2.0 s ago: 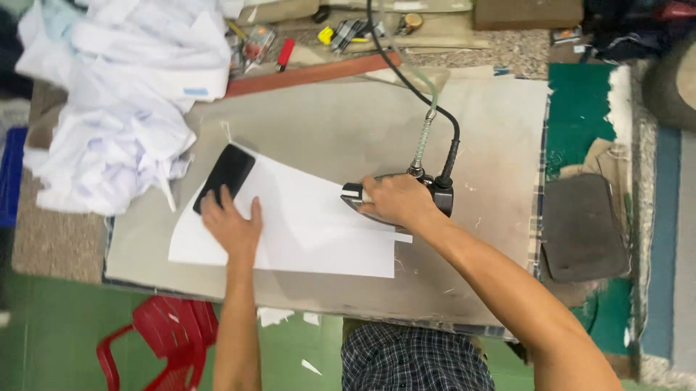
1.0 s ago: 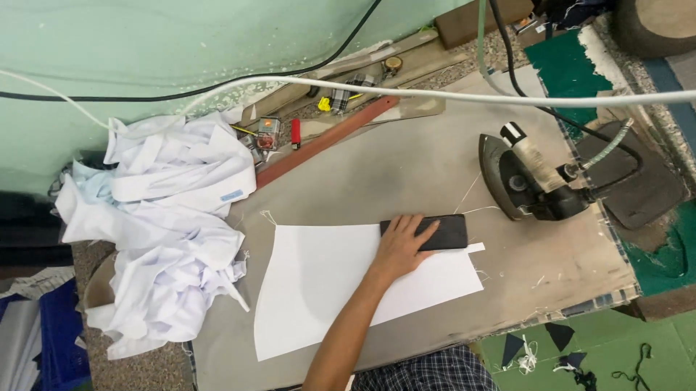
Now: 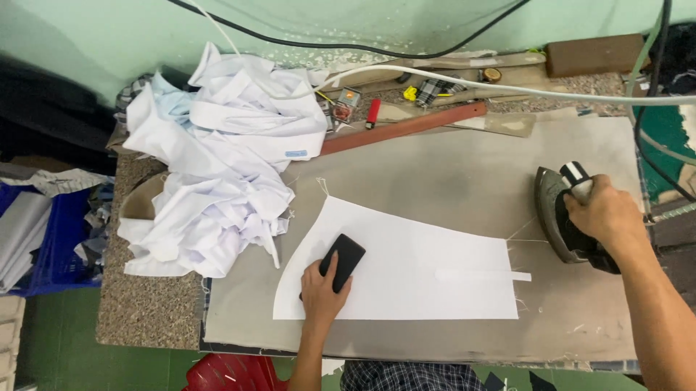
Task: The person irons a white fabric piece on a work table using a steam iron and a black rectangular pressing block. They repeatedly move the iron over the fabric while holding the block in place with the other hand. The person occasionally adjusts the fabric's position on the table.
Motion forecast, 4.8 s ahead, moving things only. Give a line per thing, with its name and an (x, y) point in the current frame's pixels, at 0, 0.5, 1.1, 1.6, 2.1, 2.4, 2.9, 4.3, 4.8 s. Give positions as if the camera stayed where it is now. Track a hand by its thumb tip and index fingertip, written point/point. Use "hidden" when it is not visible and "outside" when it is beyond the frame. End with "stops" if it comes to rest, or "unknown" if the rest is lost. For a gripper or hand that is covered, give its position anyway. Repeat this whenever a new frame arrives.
black and silver steam iron: (579, 219) (384, 231) (462, 205) (497, 193) (498, 190) (499, 188) (498, 184) (377, 216) (437, 224)
black rectangular pressing block: (335, 267) (312, 285) (364, 252) (376, 216) (374, 196) (393, 173) (395, 171) (320, 274) (345, 248)
left hand: (350, 278)/(335, 253) (331, 290)/(310, 271) (374, 266)/(373, 240) (391, 229)/(388, 206) (389, 207)/(383, 184) (406, 181)/(395, 162) (409, 179)/(400, 158) (340, 277)/(320, 260) (357, 263)/(357, 240)
right hand: (567, 198)/(592, 194) (368, 221)/(370, 217) (457, 196)/(449, 190) (489, 190)/(492, 176) (491, 183)/(491, 173) (512, 186)/(531, 158) outside (352, 213)/(363, 203) (430, 218)/(422, 207)

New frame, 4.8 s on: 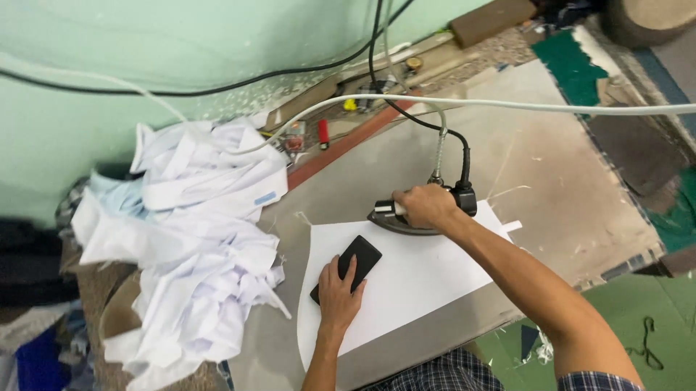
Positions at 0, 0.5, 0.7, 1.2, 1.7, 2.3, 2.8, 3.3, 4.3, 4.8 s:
black and silver steam iron: (422, 211) (473, 169) (473, 169) (470, 168) (442, 214) (476, 207) (480, 207) (481, 207) (484, 205) (536, 163)
black rectangular pressing block: (347, 269) (380, 227) (379, 228) (345, 256) (360, 283) (359, 283) (361, 284) (360, 283) (359, 280) (437, 244)
left hand: (364, 279)/(354, 257) (395, 240)/(390, 218) (396, 239)/(392, 217) (366, 260)/(350, 243) (375, 274)/(349, 267) (377, 275)/(349, 269) (376, 275)/(349, 269) (375, 276)/(349, 268) (376, 275)/(352, 266) (456, 250)/(438, 222)
right hand: (413, 208)/(401, 201) (500, 131)/(522, 84) outside (451, 169)/(453, 149) (432, 225)/(423, 218) (464, 213)/(458, 213) (469, 210)/(467, 213) (468, 208)/(471, 212) (471, 207)/(471, 210) (519, 164)/(512, 161)

